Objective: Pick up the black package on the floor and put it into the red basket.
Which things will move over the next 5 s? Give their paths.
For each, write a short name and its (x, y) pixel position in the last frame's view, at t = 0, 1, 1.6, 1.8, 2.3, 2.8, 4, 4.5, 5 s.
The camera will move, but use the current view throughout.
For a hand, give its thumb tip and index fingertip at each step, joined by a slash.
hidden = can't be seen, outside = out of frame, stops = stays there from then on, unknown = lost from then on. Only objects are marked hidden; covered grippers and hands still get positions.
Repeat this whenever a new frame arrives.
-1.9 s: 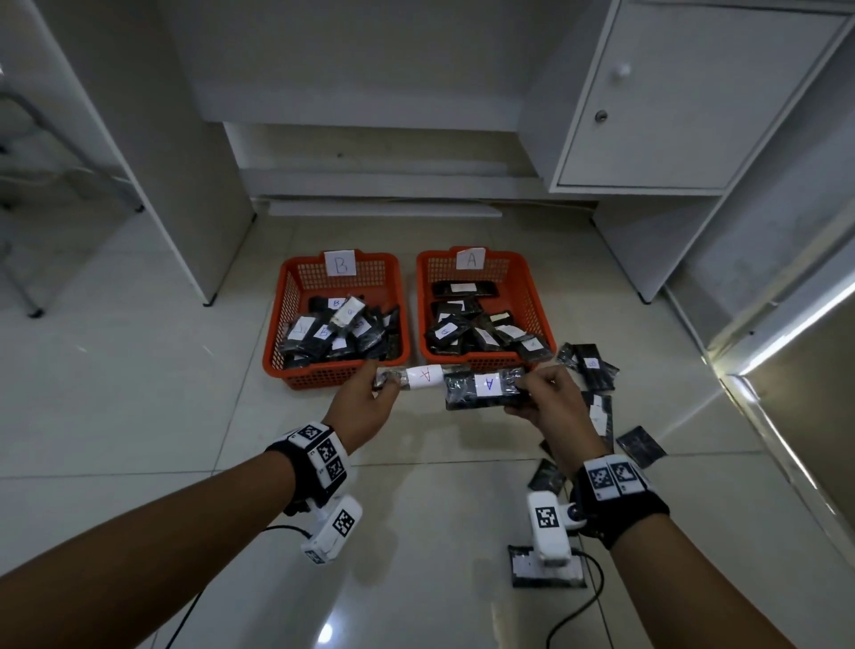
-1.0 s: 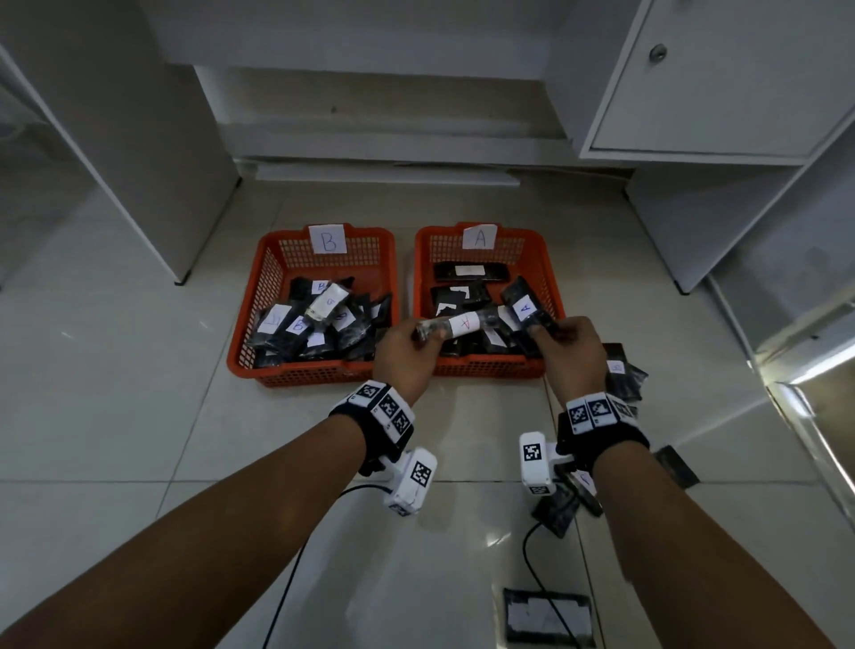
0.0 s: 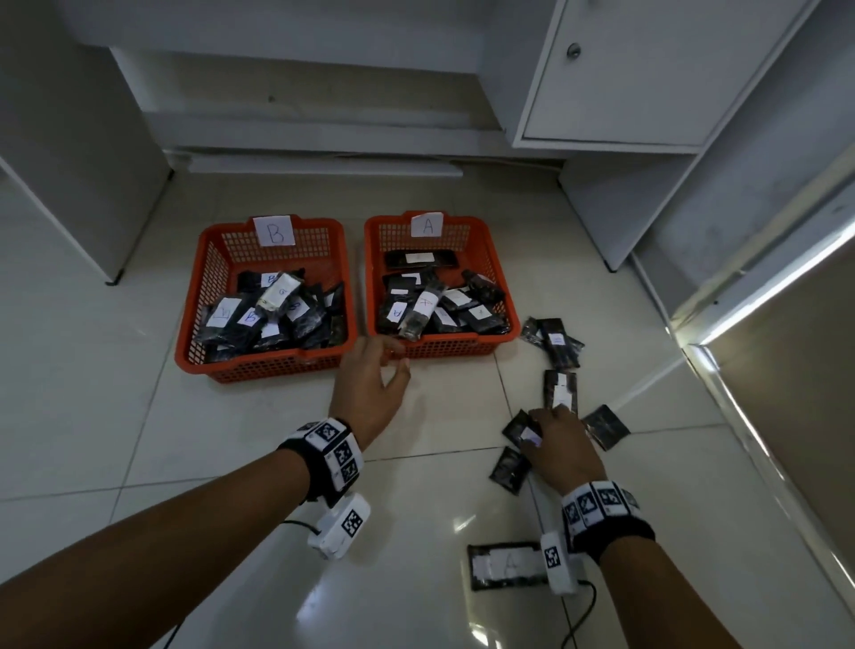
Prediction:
medium black package with A label: (524, 431) (442, 464) (402, 402) (392, 398) (391, 294) (412, 302) stops
large black package with wide white A label: (509, 565) (501, 567) (466, 425) (459, 413) (467, 305) (456, 309) stops
small square black package: (509, 470) (509, 470) (509, 470) (509, 470) (509, 470) (509, 470) (448, 415) (451, 400) (435, 389)
long black package with white label: (560, 392) (560, 392) (560, 392) (560, 392) (560, 392) (560, 392) (560, 392) (558, 396) (496, 404)
left hand: (405, 362)/(402, 354) (434, 455)/(425, 467) (388, 399)/(394, 399) (376, 394)/(383, 393) (377, 295)/(376, 286) (407, 294)/(397, 298) (447, 413)/(445, 412) (448, 399)/(441, 402) (432, 387)/(433, 383)
right hand: (528, 444)/(533, 423) (504, 579)/(506, 545) (497, 438)/(488, 408) (491, 427)/(482, 403) (487, 310)/(486, 305) (490, 378)/(484, 371) (458, 403)/(444, 396) (544, 424)/(572, 411) (511, 420)/(513, 394)

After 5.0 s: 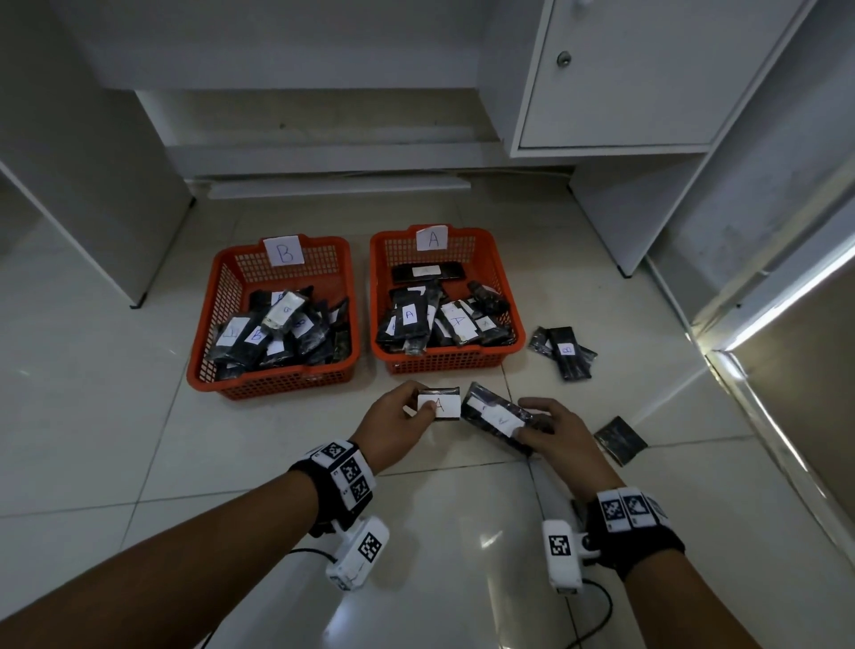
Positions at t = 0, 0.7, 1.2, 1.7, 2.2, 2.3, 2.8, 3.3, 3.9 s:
small square black package: (438, 403) (412, 303) stops
long black package with white label: (498, 418) (471, 311) (463, 313) (463, 313) (463, 313) (463, 313) (463, 313) (463, 313) hidden
black package with B label: (566, 352) (566, 352) (566, 352) (565, 354) (549, 355) (546, 359) (528, 381) (477, 350) (421, 335)
shiny black package with A label: (541, 343) (541, 343) (541, 343) (541, 343) (563, 361) (563, 362) (555, 360) (530, 331) (485, 321)
left hand: (433, 401)/(434, 397) (409, 299)/(397, 293) (446, 334)/(441, 332) (521, 402)/(515, 404) (549, 380)/(523, 373) (549, 373)/(517, 367) (525, 396)/(510, 399) (473, 368)/(461, 370) (420, 351)/(411, 359)
right hand: (515, 434)/(517, 407) (476, 318)/(494, 309) (565, 364)/(581, 365) (575, 370)/(586, 376) (563, 375)/(576, 361) (560, 381)/(577, 361) (565, 382)/(571, 380) (540, 358)/(545, 354) (504, 341)/(504, 336)

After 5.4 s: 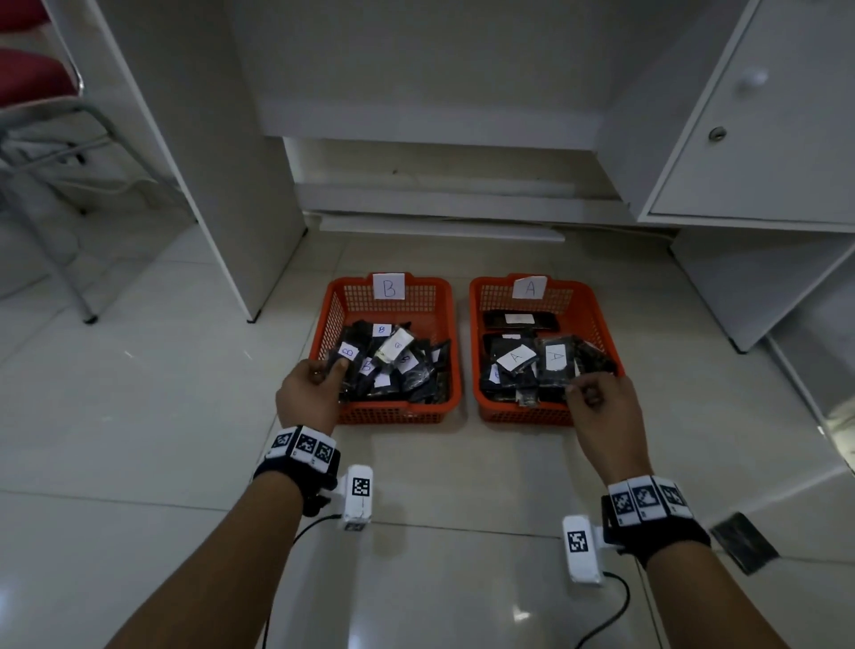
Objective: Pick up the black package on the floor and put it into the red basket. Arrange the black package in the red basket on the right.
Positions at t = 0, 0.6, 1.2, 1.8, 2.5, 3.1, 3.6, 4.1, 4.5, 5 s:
black package with blue A label: (593, 357) (593, 357) (593, 357) (593, 357) (593, 357) (593, 357) (593, 357) (593, 357) (593, 357) (583, 342)
square black package: (744, 542) (735, 534) (622, 521) (582, 512) (511, 455) (515, 338) (526, 352) stops
square black package: (717, 635) (717, 635) (713, 624) (709, 613) (590, 496) (614, 380) (595, 384) stops
left hand: (342, 358)/(331, 371) (448, 399)/(445, 418) (605, 540)/(590, 520) (583, 525)/(583, 521) (509, 473)/(505, 477) (513, 338)/(507, 354) (543, 333)/(493, 364) (543, 230)/(521, 259) (539, 249)/(523, 261) (506, 285)/(488, 296)
right hand: (573, 389)/(574, 389) (705, 538)/(725, 515) (649, 520)/(640, 525) (691, 622)/(714, 613) (603, 515)/(604, 498) (624, 378)/(638, 378) (611, 366)/(616, 367) (587, 272)/(591, 271) (583, 311)/(587, 308) (609, 349)/(567, 332)

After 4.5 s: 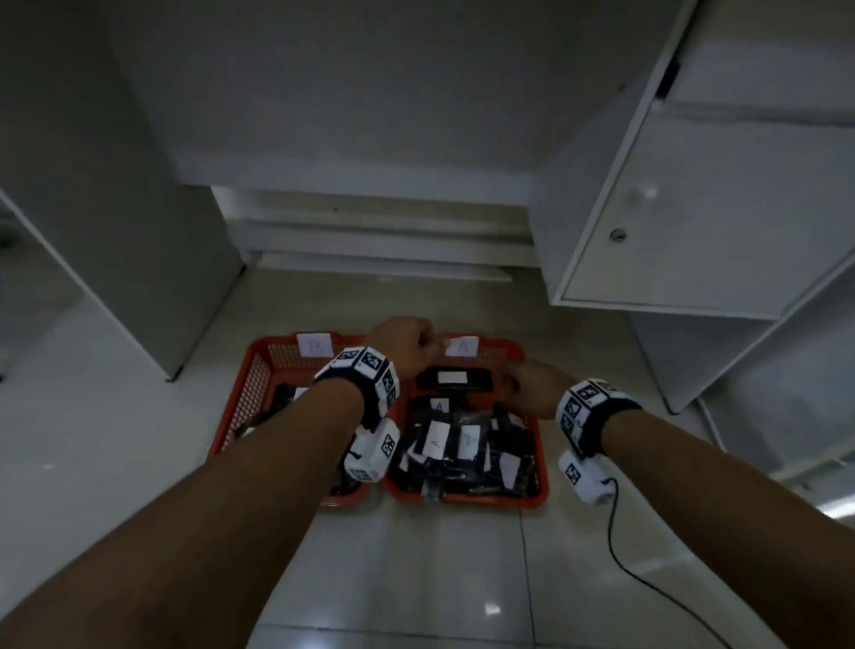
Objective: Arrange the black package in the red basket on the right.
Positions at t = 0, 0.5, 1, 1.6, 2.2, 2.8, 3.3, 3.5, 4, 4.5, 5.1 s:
black package with blue A label: (509, 426) (505, 415) (497, 385) (464, 372) (402, 341) (394, 338) (397, 349) (394, 360) (400, 355) (396, 351) (448, 381)
small black package with yellowish A label: hidden hidden (491, 435) (491, 435) (491, 435) (491, 435) (491, 435) (491, 435) (490, 424) (448, 377) hidden
left hand: (444, 339)/(428, 351) (418, 367)/(400, 377) (447, 376)/(437, 377) (465, 356)/(453, 344) (392, 332)/(391, 337) (386, 327)/(386, 331) (388, 339)/(388, 343) (385, 350)/(385, 352) (393, 345)/(391, 347) (388, 348)/(382, 344) (435, 357)/(426, 357)
right hand: (495, 396)/(500, 393) (526, 429)/(491, 403) (504, 371)/(502, 359) (477, 361)/(487, 364) (455, 396)/(454, 388) (466, 375)/(476, 376) (470, 381)/(473, 380) (479, 390)/(473, 383) (493, 409)/(491, 401) (453, 362)/(452, 348) (471, 379)/(459, 364)

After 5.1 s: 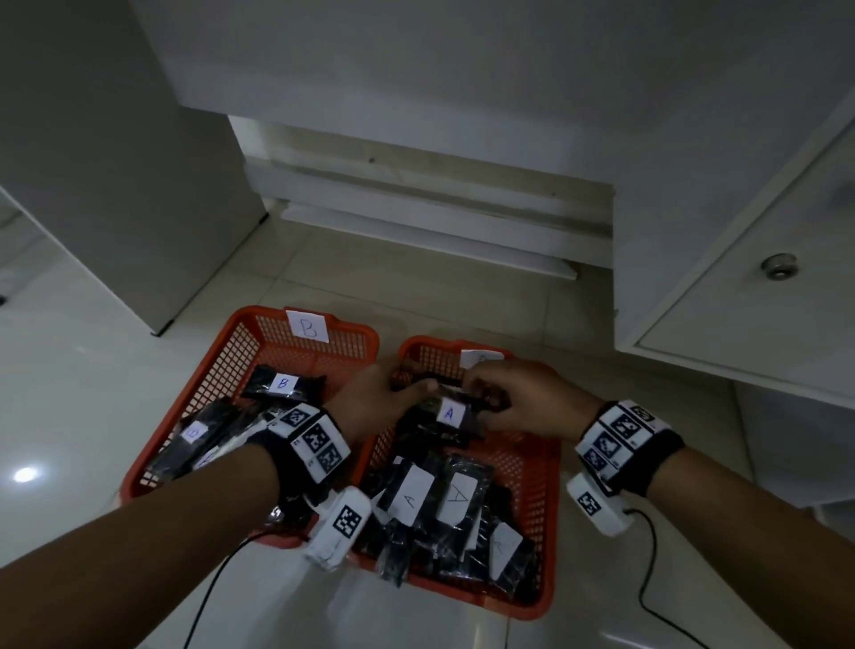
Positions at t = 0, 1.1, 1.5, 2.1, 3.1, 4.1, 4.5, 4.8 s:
black package with blue A label: (450, 412) (484, 432) (493, 429) (494, 436) (499, 436) (499, 416) (517, 441) (490, 406)
left hand: (435, 381)/(425, 377) (396, 365)/(397, 370) (396, 369)/(396, 376) (393, 369)/(392, 375) (405, 368)/(405, 374) (427, 420)/(425, 406) (424, 432)/(422, 422) (442, 411)/(436, 409)
right hand: (479, 421)/(467, 396) (500, 439)/(493, 424) (487, 418)/(505, 427) (501, 427)/(492, 420) (506, 427)/(496, 414) (483, 399)/(490, 391) (511, 444)/(500, 385) (494, 403)/(505, 375)

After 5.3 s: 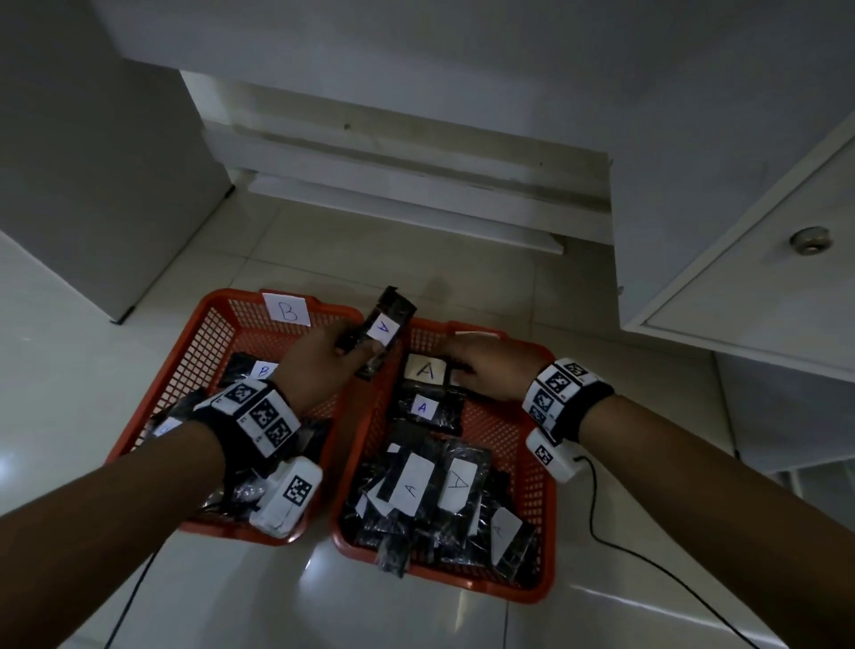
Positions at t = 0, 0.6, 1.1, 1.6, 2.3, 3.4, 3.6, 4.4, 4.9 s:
black package with blue A label: (382, 331) (363, 337) (365, 337) (376, 333) (356, 333) (355, 354) (372, 349) (326, 352) (340, 350)
small black package with yellowish A label: (426, 371) (423, 385) (491, 404) (489, 427) stops
left hand: (378, 341)/(367, 332) (356, 351)/(349, 334) (356, 352)/(352, 333) (367, 349)/(361, 329) (351, 350)/(345, 334) (347, 372)/(344, 351) (365, 365)/(358, 347) (315, 371)/(312, 350) (331, 365)/(330, 347)
right hand: (453, 374)/(435, 357) (437, 386)/(440, 367) (507, 393)/(501, 376) (479, 380)/(482, 369) (445, 403)/(453, 389) (498, 432)/(500, 408) (495, 426)/(490, 404) (432, 426)/(436, 394) (457, 393)/(463, 382)

